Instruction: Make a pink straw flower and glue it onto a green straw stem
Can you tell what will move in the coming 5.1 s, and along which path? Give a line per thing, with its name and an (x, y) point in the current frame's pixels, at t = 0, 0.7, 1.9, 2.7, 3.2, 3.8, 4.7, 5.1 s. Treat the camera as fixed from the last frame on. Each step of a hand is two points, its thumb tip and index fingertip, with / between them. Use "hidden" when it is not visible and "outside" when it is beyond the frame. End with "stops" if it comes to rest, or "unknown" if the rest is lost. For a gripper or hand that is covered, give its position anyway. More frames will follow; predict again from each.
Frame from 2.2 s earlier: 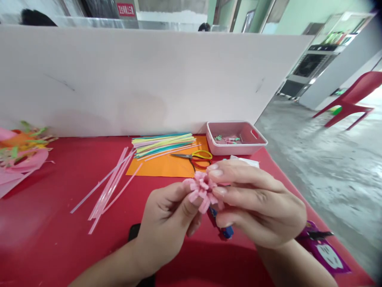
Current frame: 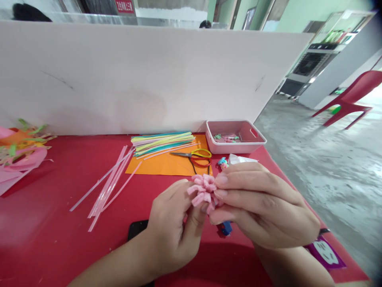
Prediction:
pink straw flower: (204, 191) (205, 201) (206, 182) (213, 198) (212, 199) (212, 198) (206, 197) (210, 200)
left hand: (205, 200)/(215, 206) (201, 217)/(210, 222) (202, 187)/(207, 181) (216, 210)/(215, 196) (214, 210)/(214, 202) (212, 203)/(211, 196) (209, 201)/(210, 200) (209, 203)/(212, 198)
right hand: (211, 214)/(214, 199) (225, 228)/(218, 212) (232, 193)/(228, 184) (222, 225)/(231, 199) (224, 223)/(233, 200) (231, 239)/(233, 215) (229, 208)/(220, 210) (228, 224)/(230, 214)

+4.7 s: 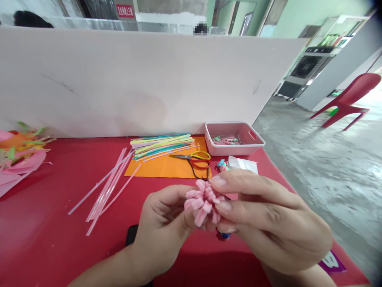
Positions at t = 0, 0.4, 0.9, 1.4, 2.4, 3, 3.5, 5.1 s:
pink straw flower: (202, 201) (206, 204) (205, 202) (202, 203) (200, 195) (200, 202) (199, 206) (220, 234)
left hand: (205, 205)/(206, 203) (206, 207)/(208, 202) (203, 210)/(220, 217) (200, 204)/(209, 224) (202, 202)/(213, 209) (196, 207)/(215, 215) (196, 211)/(217, 218) unknown
right hand: (225, 212)/(215, 214) (224, 227)/(225, 218) (218, 223)/(222, 218) (217, 220)/(219, 219) (213, 217)/(209, 212) (222, 214)/(215, 216) (219, 222)/(214, 219) (230, 211)/(239, 202)

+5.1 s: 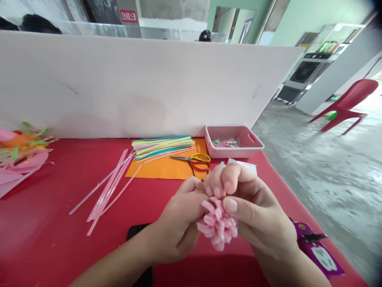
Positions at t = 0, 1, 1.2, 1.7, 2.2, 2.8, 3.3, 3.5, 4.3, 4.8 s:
pink straw flower: (217, 224) (230, 237) (228, 233) (211, 193) (203, 181) (212, 218) (195, 221) (188, 212) (189, 220) (192, 240)
right hand: (226, 205)/(234, 197) (228, 214)/(236, 203) (227, 213)/(230, 202) (237, 165)/(235, 163) (203, 186)/(198, 182) (216, 220)/(208, 230) (220, 212)/(210, 202) (204, 212)/(200, 210) (195, 222)/(193, 226) (199, 239)/(198, 242)

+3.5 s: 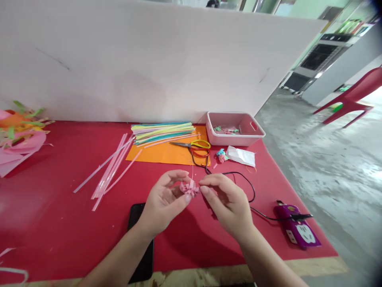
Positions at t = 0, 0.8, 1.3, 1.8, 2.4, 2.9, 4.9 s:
pink straw flower: (189, 188) (189, 198) (192, 213) (202, 217) (196, 210) (192, 215) (193, 206)
left hand: (191, 193)/(186, 176) (192, 206)/(187, 193) (192, 221)/(189, 204) (195, 241)/(191, 194) (196, 213)/(195, 207) (197, 220)/(194, 214) (192, 208)/(194, 206)
right hand: (205, 188)/(201, 186) (194, 200)/(192, 203) (199, 212)/(197, 215) (215, 213)/(208, 225) (209, 218)/(208, 224) (201, 221)/(197, 230) unknown

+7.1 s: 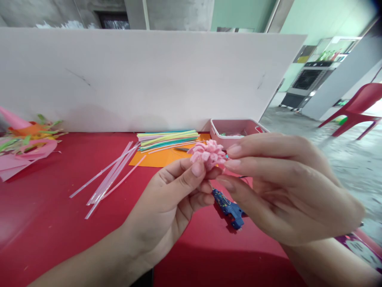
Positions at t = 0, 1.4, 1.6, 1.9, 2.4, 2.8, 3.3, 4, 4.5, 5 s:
pink straw flower: (208, 155) (202, 155) (212, 168) (223, 180) (219, 176) (214, 174) (212, 174) (204, 169) (206, 185) (214, 180)
blue hot glue gun: (229, 209) (268, 227) outside (364, 261) (345, 259) (321, 252) hidden (258, 251) (238, 281) (238, 281)
left hand: (208, 160)/(212, 160) (205, 162)/(204, 158) (211, 176)/(212, 175) (221, 187)/(222, 188) (219, 186)/(220, 187) (217, 191)/(213, 180) (221, 185)/(217, 181) (211, 177)/(213, 176) (210, 197)/(209, 195) (220, 192)/(218, 190)
right hand: (227, 173)/(224, 171) (259, 223)/(249, 213) (308, 243)/(302, 241) (293, 237)/(292, 234) (299, 236)/(294, 234) (299, 235)/(297, 234) (295, 243)/(279, 215) (270, 240)/(252, 224) (259, 205)/(240, 191) (240, 176)/(224, 173)

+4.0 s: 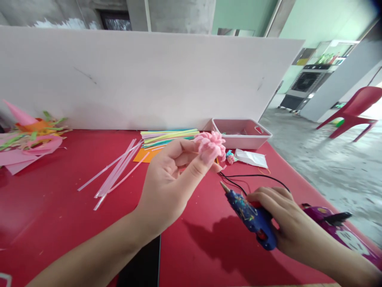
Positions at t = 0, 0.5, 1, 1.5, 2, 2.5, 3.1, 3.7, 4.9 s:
pink straw flower: (211, 146) (212, 157) (217, 154) (217, 154) (222, 151) (219, 154) (220, 156) (218, 148) (222, 153)
blue hot glue gun: (251, 217) (233, 211) stops
left hand: (216, 150)/(217, 152) (215, 166)/(214, 163) (222, 163)/(221, 162) (222, 163)/(214, 149) (224, 159)/(215, 151) (227, 161)/(216, 153) (224, 163)/(213, 155) (219, 156)/(210, 150) (225, 167)/(220, 152)
right hand: (262, 217)/(247, 204) (252, 184)/(237, 173) (237, 150)/(225, 148) (237, 152)/(228, 149) (234, 170)/(234, 161) (238, 171)/(234, 163) (234, 177)/(233, 162) (237, 172)/(230, 157) (237, 170)/(230, 161)

